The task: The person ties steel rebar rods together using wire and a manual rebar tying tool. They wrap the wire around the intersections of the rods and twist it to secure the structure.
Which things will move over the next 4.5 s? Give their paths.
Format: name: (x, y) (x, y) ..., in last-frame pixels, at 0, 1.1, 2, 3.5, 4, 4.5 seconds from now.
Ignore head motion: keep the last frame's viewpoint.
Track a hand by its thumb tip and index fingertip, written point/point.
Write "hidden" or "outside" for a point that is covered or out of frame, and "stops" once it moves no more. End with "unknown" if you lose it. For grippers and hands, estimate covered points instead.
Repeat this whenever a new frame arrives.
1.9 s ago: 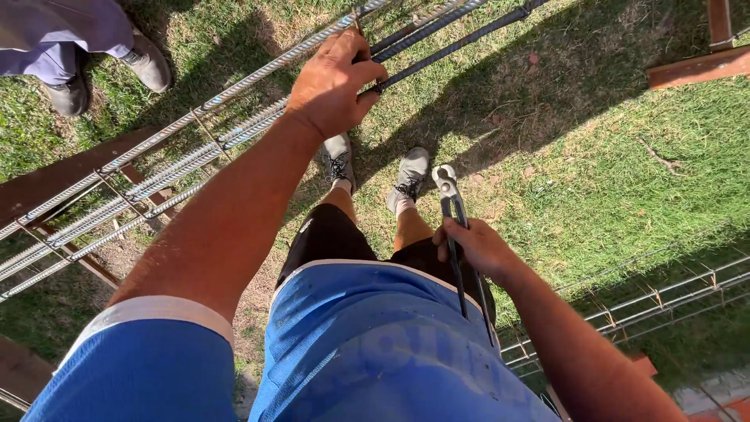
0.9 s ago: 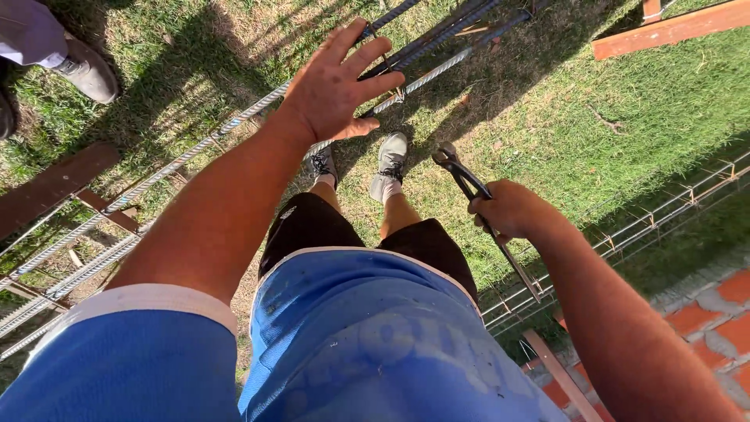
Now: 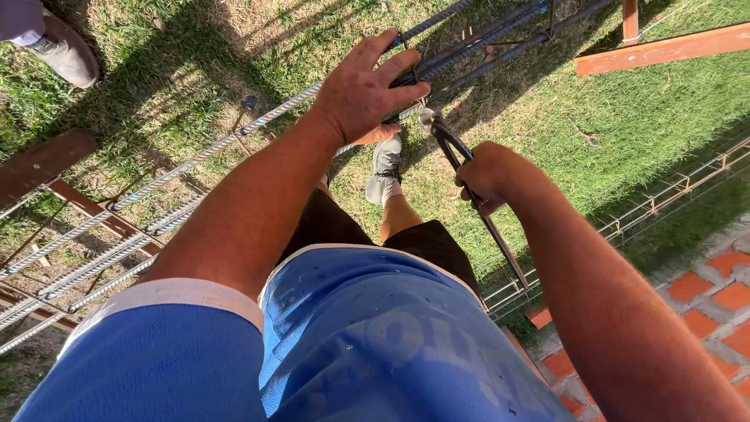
long steel tying pincers: (472, 185) (478, 183) (521, 231) hidden (529, 226) outside
left hand: (392, 102)/(427, 87) (397, 96)/(429, 86) (397, 135)/(430, 88) (439, 119)/(431, 98) (456, 257)/(444, 271) (513, 348)/(510, 336)
right hand: (462, 179)/(464, 192) (481, 176)/(482, 186) (501, 203)/(502, 231) unknown

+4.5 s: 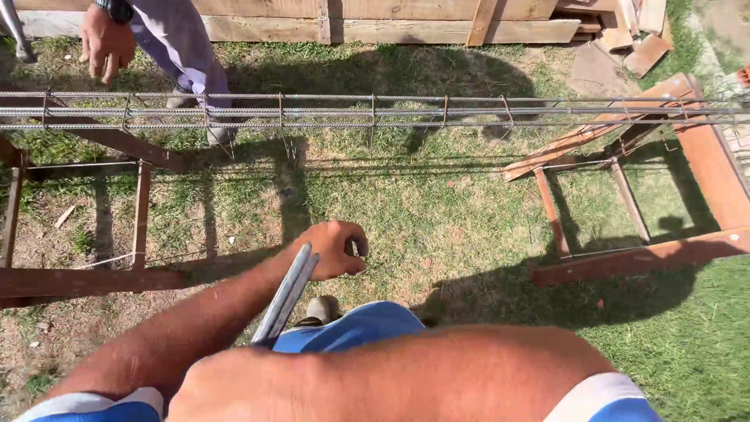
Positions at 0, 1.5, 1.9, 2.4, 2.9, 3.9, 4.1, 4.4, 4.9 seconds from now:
long steel tying pincers: (279, 311) (416, 404) stops
small coil of tie wire: (353, 247) (507, 305) (496, 259) (382, 216) (317, 244) (343, 254) (368, 246) (391, 265) (381, 279)
left hand: (364, 268)/(365, 258) (521, 254)/(494, 261) (468, 196)/(449, 222) (390, 196)/(393, 201) (314, 247)/(322, 236) (328, 260)/(384, 273) (358, 246)/(403, 267) (373, 253)/(421, 277) (380, 252)/(343, 260)
right hand: outside (551, 328)/(572, 349) (681, 360)/(611, 344) (523, 238)/(539, 268) (437, 190)/(450, 200) (451, 196)/(478, 202) (459, 209)/(478, 211) (480, 236)/(499, 234) (477, 148)/(501, 192)

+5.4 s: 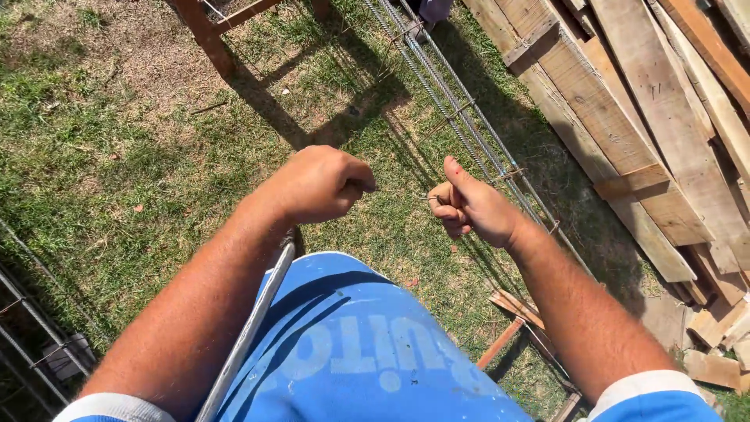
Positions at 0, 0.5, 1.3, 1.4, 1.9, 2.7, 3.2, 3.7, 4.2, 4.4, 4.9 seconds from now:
small coil of tie wire: (366, 188) (356, 174) (348, 190) (352, 190) (370, 146) (382, 65) (390, 74) (393, 77) (396, 88) (397, 88) (400, 100)
rusty steel stirrup: (459, 111) (459, 111) (459, 111) (459, 111) (459, 111) (402, 59) (408, 79) (411, 79) (417, 73) stops
left hand: (357, 187)/(364, 193) (357, 179)/(367, 185) (352, 196)/(352, 200) (352, 196)/(358, 202) (365, 160)/(370, 158) (392, 63)/(375, 46) (402, 71)/(398, 71) (397, 63)/(400, 70) (400, 64)/(401, 69) (399, 65)/(399, 70) (402, 71)/(400, 74)
right hand: (448, 155)/(452, 214) (402, 167)/(410, 191) (372, 185)/(400, 202) (376, 188)/(405, 204) (417, 114)/(430, 82) (431, 34)/(418, 28) (432, 51)/(427, 50) stops

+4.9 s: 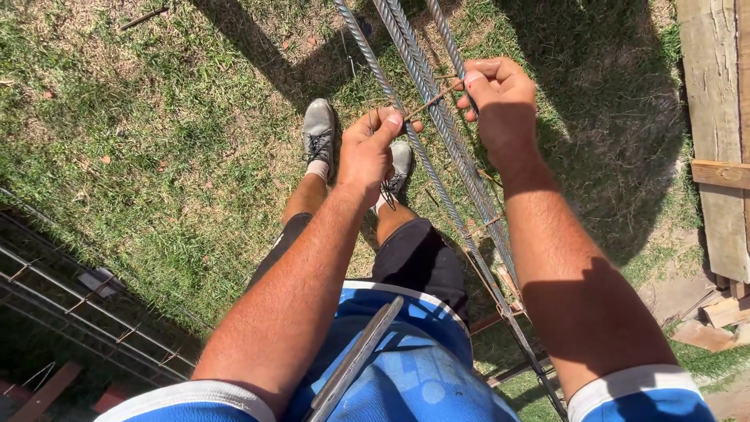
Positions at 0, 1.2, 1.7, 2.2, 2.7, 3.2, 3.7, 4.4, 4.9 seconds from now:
long steel tying pincers: (353, 363) (353, 363) (353, 363) (353, 363) (353, 363) (353, 363) outside (556, 347) (693, 360)
small coil of tie wire: (386, 182) (426, 230) (344, 305) (216, 386) (291, 328) (380, 258) (311, 218) (140, 234) (167, 281)
left hand: (399, 113)/(394, 122) (442, 203)/(421, 245) (330, 387)/(379, 332) (295, 358)/(275, 353) (302, 364)/(315, 298) (380, 263)/(398, 234) (312, 204)/(309, 175) (145, 200)/(156, 174) (165, 244)/(173, 219)
right hand: (471, 74)/(467, 68) (459, 178)/(442, 189) (629, 164)/(578, 161) outside (455, 305)/(443, 292) (470, 170)/(463, 169) outside (542, 397)/(546, 381) (636, 384)/(643, 358)

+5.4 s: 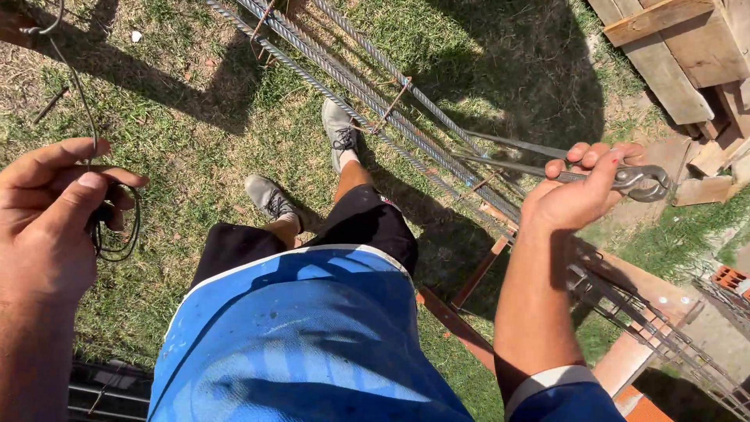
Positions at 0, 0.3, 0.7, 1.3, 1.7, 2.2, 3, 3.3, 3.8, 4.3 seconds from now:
long steel tying pincers: (571, 168) (510, 148) (458, 137) stops
small coil of tie wire: (115, 217) (135, 222) (202, 175) (276, 94) (274, 83) (263, 90) (258, 55) (254, 56) (265, 87) (260, 88)
rusty steel stirrup: (265, 18) (265, 18) (265, 18) (265, 18) (262, 16) (276, 25) (277, 26) (274, 22) (280, 1) (280, 13)
left hand: (96, 173)/(97, 150) (126, 181)/(130, 156) (194, 151)/(201, 139) (276, 89)/(276, 74) (273, 76)/(278, 61) (261, 75)/(263, 61) (279, 40)/(274, 39) (271, 34)/(278, 43) (281, 38)/(282, 42) (280, 44)/(281, 47)
right hand: (612, 149)/(619, 153) (523, 133)/(526, 135) (480, 117)/(508, 82) outside outside outside/(303, 2) (280, 4)/(299, 11) outside outside outside

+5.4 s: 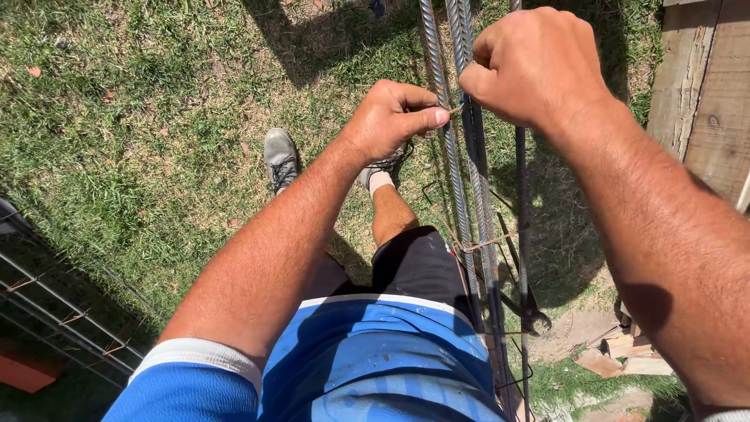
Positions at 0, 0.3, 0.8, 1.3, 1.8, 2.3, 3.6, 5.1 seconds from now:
small coil of tie wire: (396, 147) (398, 148) (388, 142) (384, 138) (383, 128) (375, 129) stops
rusty steel stirrup: (461, 109) (469, 108) (482, 108) (469, 107) (469, 101) (466, 99) (469, 122) (478, 124)
left hand: (446, 116)/(441, 118) (445, 114)/(437, 112) (439, 122)/(438, 110) (422, 116)/(422, 111) (425, 113)/(418, 112) (420, 111)/(406, 114) (430, 108)/(415, 110) (446, 114)/(427, 127)
right hand: (477, 70)/(494, 76) (454, 89)/(486, 117) (442, 152)/(430, 163) (412, 146)/(408, 146) (424, 128)/(433, 128) (417, 140)/(424, 131) (445, 177)/(442, 167) (454, 139)/(449, 131)

